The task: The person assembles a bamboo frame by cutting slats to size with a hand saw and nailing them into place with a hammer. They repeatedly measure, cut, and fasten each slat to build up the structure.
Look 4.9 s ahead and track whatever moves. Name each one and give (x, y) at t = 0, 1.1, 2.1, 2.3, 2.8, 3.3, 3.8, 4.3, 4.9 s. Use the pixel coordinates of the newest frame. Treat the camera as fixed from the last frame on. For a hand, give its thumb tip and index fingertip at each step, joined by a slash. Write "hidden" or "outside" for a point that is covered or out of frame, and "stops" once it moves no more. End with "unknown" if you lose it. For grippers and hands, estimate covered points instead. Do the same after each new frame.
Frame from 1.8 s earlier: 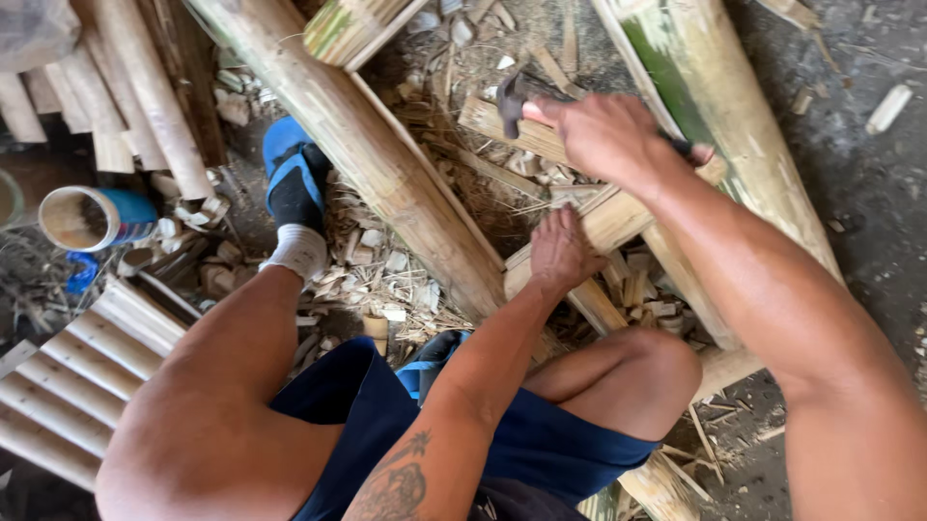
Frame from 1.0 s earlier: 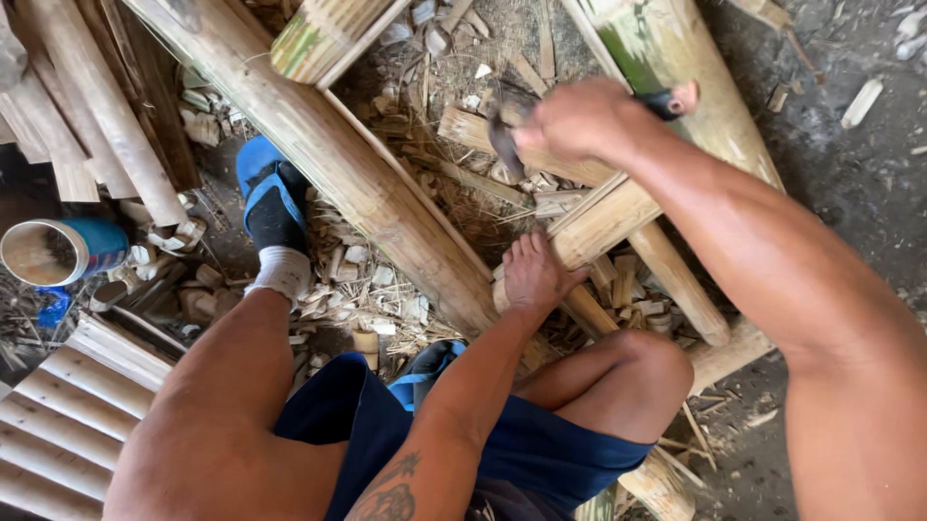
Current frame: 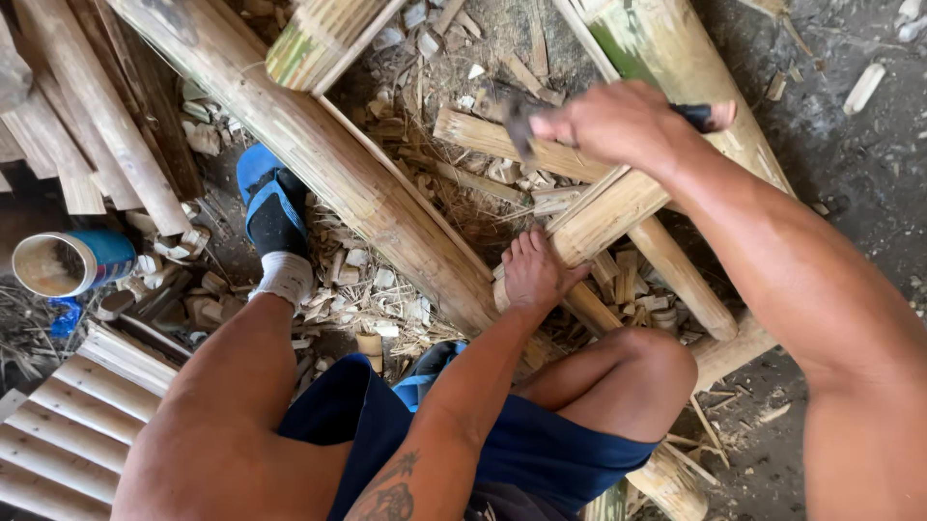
claw hammer with orange and black handle: (608, 123) (128, 117) (321, 141) (281, 159) (127, 178) (465, 197) (804, 210) (745, 165) (713, 129)
left hand: (587, 270)/(533, 227) outside outside outside outside (231, 79)/(233, 34) (631, 188)/(630, 180) (643, 184)/(640, 186) (649, 185)/(645, 188)
right hand: (565, 137)/(553, 139) (104, 128)/(94, 101) (298, 150)/(304, 117) (259, 169)/(263, 121) (123, 200)/(105, 153) (454, 196)/(448, 163) (795, 216)/(793, 153) (744, 165)/(687, 118) (719, 138)/(658, 93)

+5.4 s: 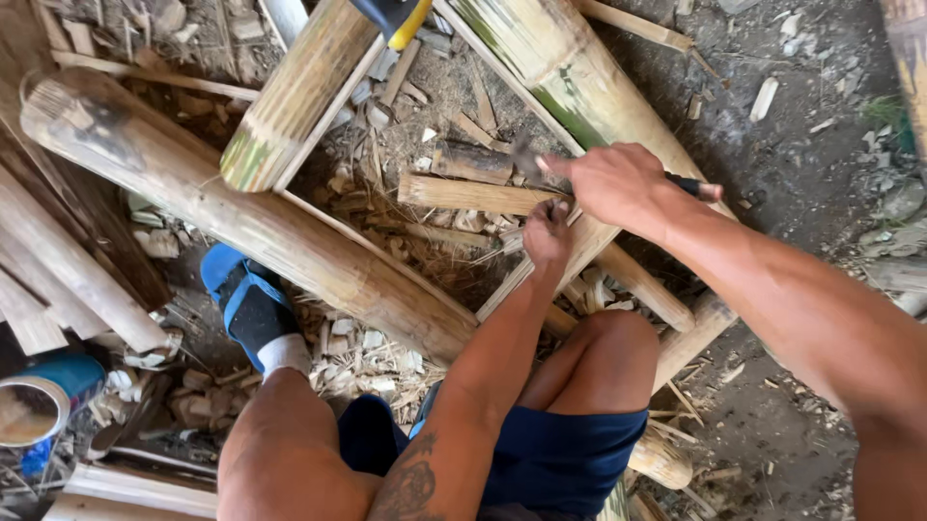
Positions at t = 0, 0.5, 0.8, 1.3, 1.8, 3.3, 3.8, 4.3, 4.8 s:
claw hammer with orange and black handle: (611, 174) (620, 182) (577, 136) (627, 186) (567, 151) (531, 246) (530, 229) (461, 231) (449, 243)
left hand: (564, 200)/(559, 201) (565, 199)/(560, 197) (550, 297)/(511, 245) (556, 301)/(517, 256) (554, 304)/(514, 253) (505, 330)/(480, 283) (504, 323)/(484, 283) (353, 261)/(378, 209) (340, 258)/(379, 207)
right hand: (600, 173)/(549, 154) (582, 169)/(540, 146) (590, 155)/(543, 119) (599, 183)/(554, 170) (590, 168)/(542, 131) (523, 261)/(487, 259) (517, 253)/(510, 248) (445, 265)/(446, 242) (447, 275)/(455, 268)

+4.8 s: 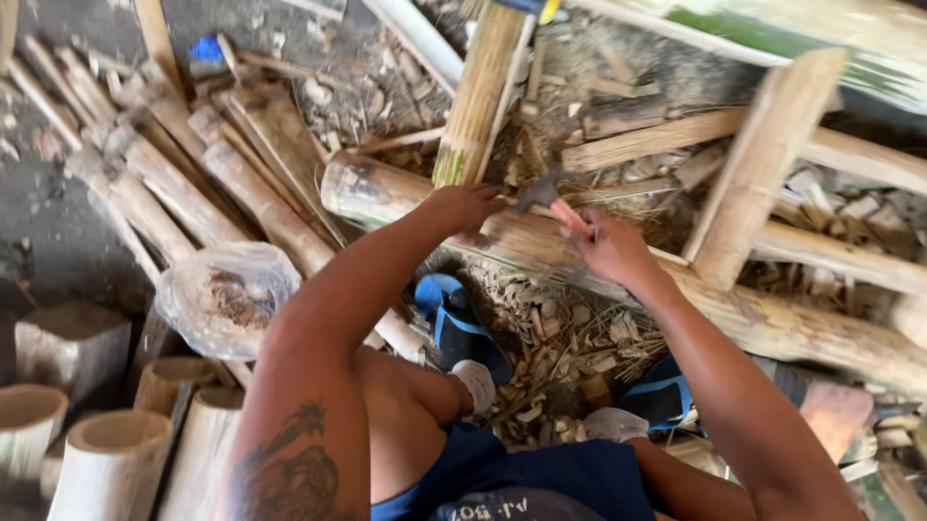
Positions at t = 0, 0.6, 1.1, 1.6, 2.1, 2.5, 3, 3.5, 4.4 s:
claw hammer with orange and black handle: (587, 232) (558, 313) (536, 310) stops
hand saw with yellow and black handle: (533, 6) (533, 6) (533, 6) (533, 6) outside outside (357, 16) stops
clear plastic tub of nails: (227, 300) (227, 300) (227, 300) (227, 300) (227, 300) (227, 300) (227, 300) (225, 280) (136, 307)
blue can with white rim: (328, 389) (328, 389) (328, 389) (328, 389) (328, 389) (328, 389) (328, 389) (328, 389) (341, 413)
left hand: (483, 246)/(505, 200) (462, 262)/(455, 225) (464, 219)/(463, 196) (487, 40)/(487, 59) outside (352, 61)/(355, 61) (320, 216)/(311, 206) (248, 351)/(216, 329) (307, 397)/(307, 389)
right hand: (570, 233)/(580, 230) (538, 326)/(547, 322) (464, 240)/(464, 232) (483, 197)/(485, 202) (486, 196)/(486, 199) (474, 209)/(477, 209) (417, 245)/(418, 236) (292, 353)/(291, 339) (173, 460)/(163, 446)

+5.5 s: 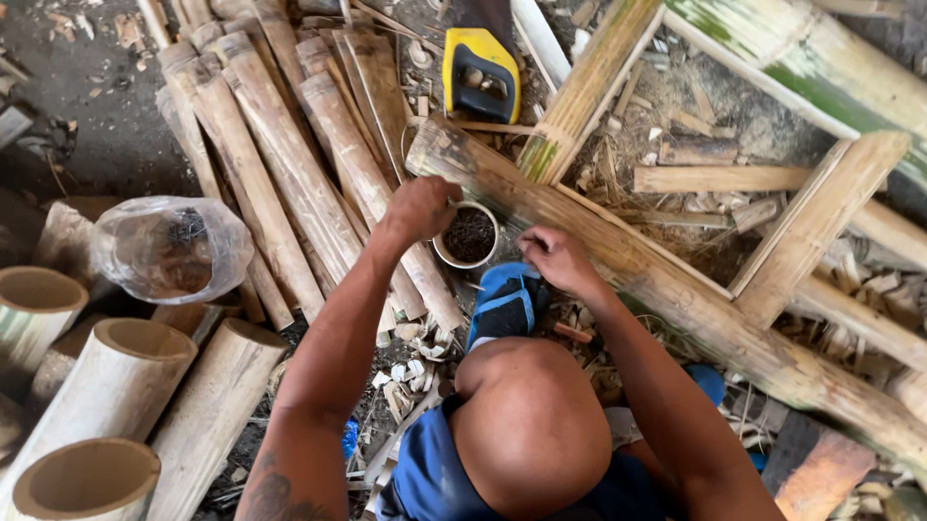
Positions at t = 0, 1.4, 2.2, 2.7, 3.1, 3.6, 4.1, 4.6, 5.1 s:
blue can with white rim: (468, 234) (476, 262) stops
small wooden stool with orange top: (818, 470) outside outside outside outside outside outside outside outside
long thin bamboo sliver: hidden (726, 496) hidden hidden hidden hidden hidden (644, 421) (823, 73)
left hand: (454, 203)/(458, 197) (788, 445)/(790, 433) (910, 413)/(921, 391) (868, 407)/(897, 350) (853, 385)/(881, 323) (807, 398)/(835, 332) (807, 407)/(846, 364) (810, 446)/(829, 429) (852, 363)/(824, 362)
right hand: (523, 245)/(518, 244) (751, 496)/(835, 511) (924, 513)/outside (894, 402)/outside (888, 373)/outside (900, 427)/outside (775, 492)/(786, 503) (721, 452)/(702, 451) (909, 500)/(894, 490)

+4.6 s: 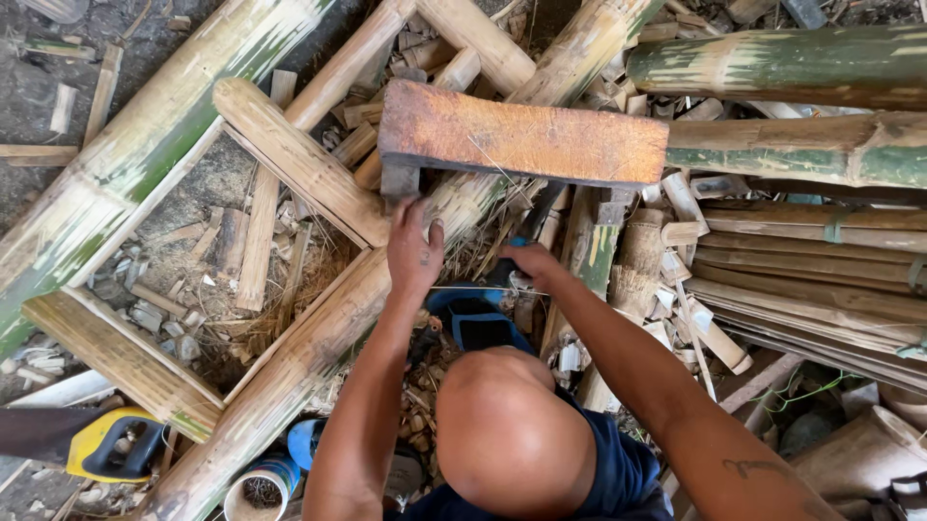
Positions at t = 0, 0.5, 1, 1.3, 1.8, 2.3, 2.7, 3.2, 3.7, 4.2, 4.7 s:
small wooden stool with orange top: (524, 137) (524, 137) (504, 124) (502, 131) (423, 184) stops
machete with blue and black handle: (536, 214) (537, 210) (475, 47) (499, 59) (365, 148) (418, 191) (418, 191) (418, 191) (418, 191) (418, 191) (431, 185)
flat bamboo slat: hidden hidden hidden hidden outside outside outside outside outside (31, 458) (273, 278)
long thin bamboo sliver: (485, 288) (116, 127) (207, 132) stops
left hand: (437, 225)/(426, 201) (324, 208)/(343, 211) (404, 184)/(371, 160) (435, 160)/(380, 123) (325, 238)/(305, 223) (144, 369)/(134, 357) (146, 509)/(141, 501) outside outside (93, 491)/(25, 516) (281, 302)/(252, 270)
right hand: (496, 250)/(502, 258) (427, 214)/(422, 221) (511, 122)/(534, 112) (532, 144)/(559, 131) (430, 224)/(447, 204) (376, 230)/(385, 219) (177, 418)/(170, 400) outside (180, 446)/(174, 428) (231, 322)/(226, 302) (460, 260)/(469, 242)

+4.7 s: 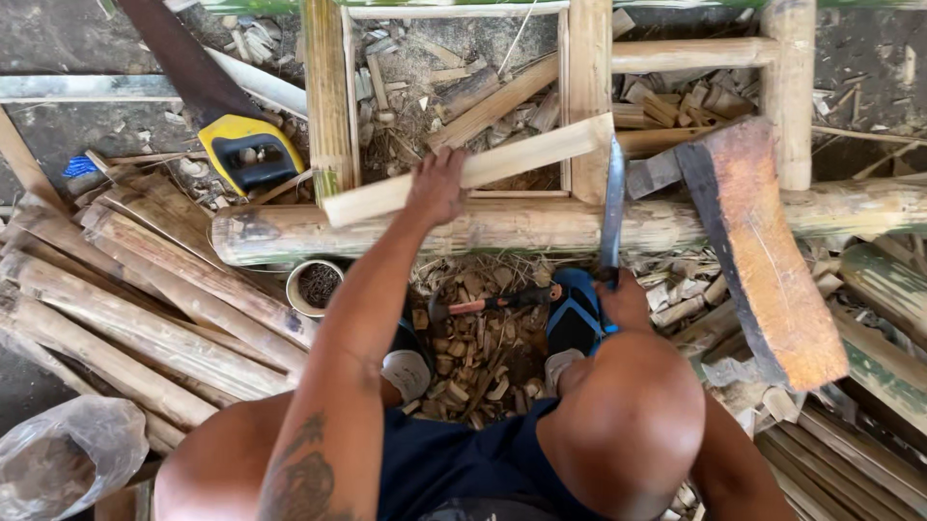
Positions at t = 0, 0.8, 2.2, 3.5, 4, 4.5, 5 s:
machete with blue and black handle: (613, 210) (576, 105) (623, 125) (707, 151) (701, 142) (777, 155) (761, 165)
flat bamboo slat: (471, 171) (495, 186) (481, 178) (611, 176) (620, 184) (665, 253) (637, 262)
left hand: (463, 193)/(467, 152) (512, 204)/(512, 161) (559, 194)/(545, 164) (709, 205)/(697, 154) (608, 206)/(630, 158) (662, 265)/(664, 247) (654, 268)/(652, 255)
right hand: (595, 284)/(612, 278) (581, 192)/(594, 188) (616, 203)/(632, 201) (705, 245)/(729, 232) (702, 249)/(723, 243) (748, 254)/(764, 257) (743, 248)/(756, 256)

